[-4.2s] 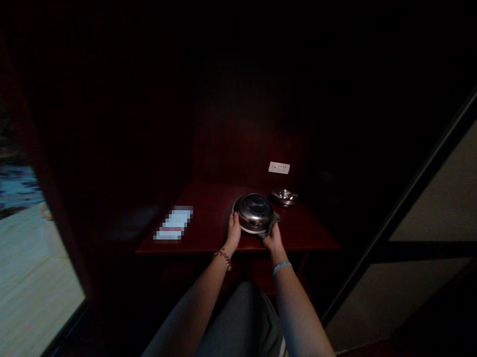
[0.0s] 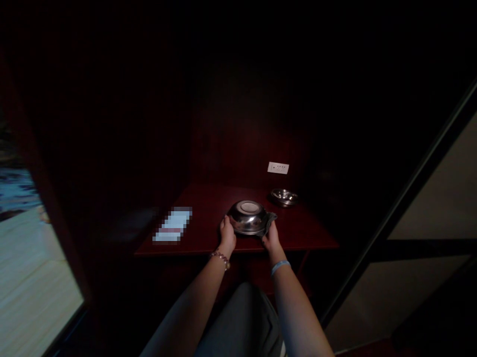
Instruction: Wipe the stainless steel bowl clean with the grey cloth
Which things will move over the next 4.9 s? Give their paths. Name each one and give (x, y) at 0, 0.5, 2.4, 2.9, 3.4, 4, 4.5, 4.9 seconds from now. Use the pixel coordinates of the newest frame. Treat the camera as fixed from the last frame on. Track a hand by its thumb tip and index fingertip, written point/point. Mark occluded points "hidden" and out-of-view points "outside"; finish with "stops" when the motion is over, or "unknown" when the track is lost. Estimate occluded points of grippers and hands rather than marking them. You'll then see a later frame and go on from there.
grey cloth: (268, 222) (270, 213) (236, 216) (228, 212) (233, 209) (248, 204) (265, 212) (269, 215)
left hand: (227, 215)/(231, 216) (227, 214)/(233, 216) (228, 216)/(233, 218) (228, 216)/(232, 219) (229, 217)/(235, 221) stops
right hand: (269, 215)/(258, 214) (272, 216)/(266, 212) (236, 221)/(231, 210) (227, 213)/(227, 210) (232, 207)/(234, 207) (249, 203)/(249, 205) (266, 212)/(261, 208) (270, 215)/(265, 216)

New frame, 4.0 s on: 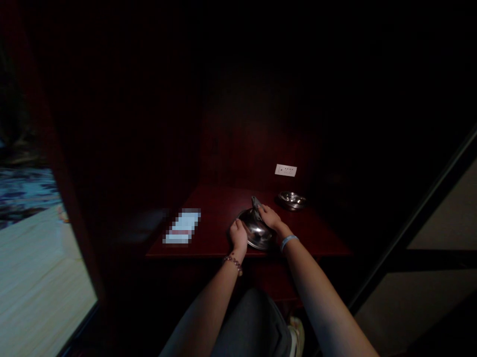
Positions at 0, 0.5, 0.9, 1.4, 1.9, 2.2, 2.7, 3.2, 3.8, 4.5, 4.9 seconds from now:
grey cloth: (256, 206) (273, 215) (278, 218) (278, 220) stops
left hand: (239, 218)/(244, 227) (238, 217)/(244, 226) (240, 216)/(245, 226) (241, 217)/(245, 227) (241, 217)/(246, 226) (241, 217)/(247, 226) (240, 218)/(245, 217) stops
right hand: (258, 206)/(257, 207) (275, 215)/(269, 211) (279, 219)/(273, 219) (281, 220)/(276, 223) (282, 219)/(276, 224) stops

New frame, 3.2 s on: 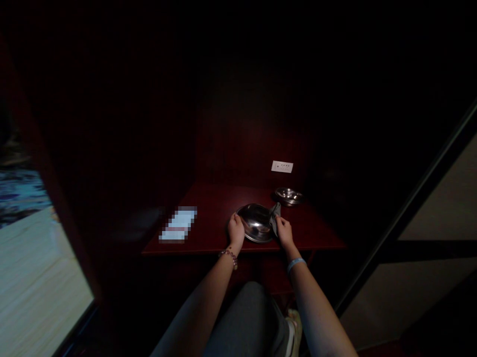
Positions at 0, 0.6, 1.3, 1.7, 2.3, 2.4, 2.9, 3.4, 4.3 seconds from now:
grey cloth: (275, 216) (275, 216) (275, 218) (274, 218) (248, 215) (242, 213) (236, 212) (236, 210) (258, 206)
right hand: (277, 216)/(272, 221) (277, 216)/(272, 223) (277, 216)/(272, 222) (276, 216)/(272, 223) (245, 227)/(243, 213) (243, 226)/(239, 212) (235, 214)/(236, 210) (237, 209)/(239, 207) (260, 208)/(261, 205)

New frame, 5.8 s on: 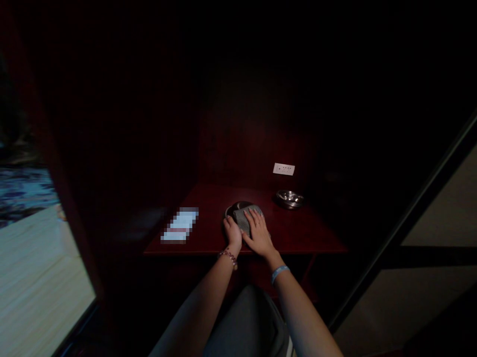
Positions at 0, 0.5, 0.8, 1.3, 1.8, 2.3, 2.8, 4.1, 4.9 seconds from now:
stainless steel bowl: (249, 219) (246, 214) (247, 210) (267, 204) (262, 203) (253, 206) stops
grey cloth: (247, 218) (253, 216) (259, 216) (266, 227) (262, 234) (265, 232) (255, 221) (261, 225) (261, 228)
right hand: (243, 232)/(246, 213) (251, 229)/(256, 208) (259, 228)/(263, 208) (276, 221)/(279, 214) (270, 219)/(265, 220) (278, 220)/(271, 220) (259, 236)/(250, 221) (259, 217)/(258, 217) (264, 220)/(262, 216)

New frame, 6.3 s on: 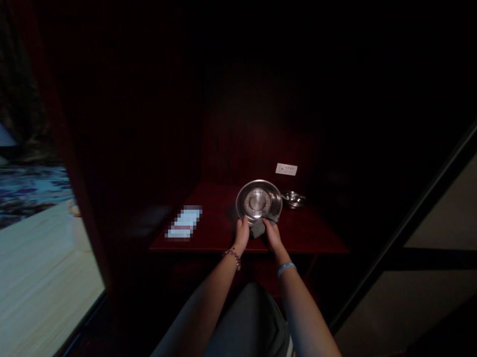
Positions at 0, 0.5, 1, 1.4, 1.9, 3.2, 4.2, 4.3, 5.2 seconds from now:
left hand: (247, 215)/(250, 216) (248, 214)/(246, 208) (257, 219)/(258, 215) (245, 214)/(247, 212) (261, 220)/(259, 214) (256, 218)/(250, 209) (245, 213)/(249, 212) (249, 214)/(251, 210) (250, 219)/(251, 216)

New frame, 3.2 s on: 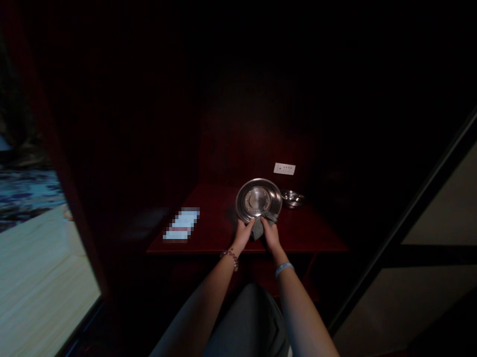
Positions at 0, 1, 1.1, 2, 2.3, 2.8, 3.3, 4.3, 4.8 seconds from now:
left hand: (254, 218)/(248, 209) (244, 213)/(247, 212) (248, 214)/(249, 211) (248, 220)/(249, 216) (242, 217)/(246, 220) (246, 215)/(248, 213) (256, 219)/(257, 218) (242, 212)/(246, 210) (256, 218)/(253, 213)

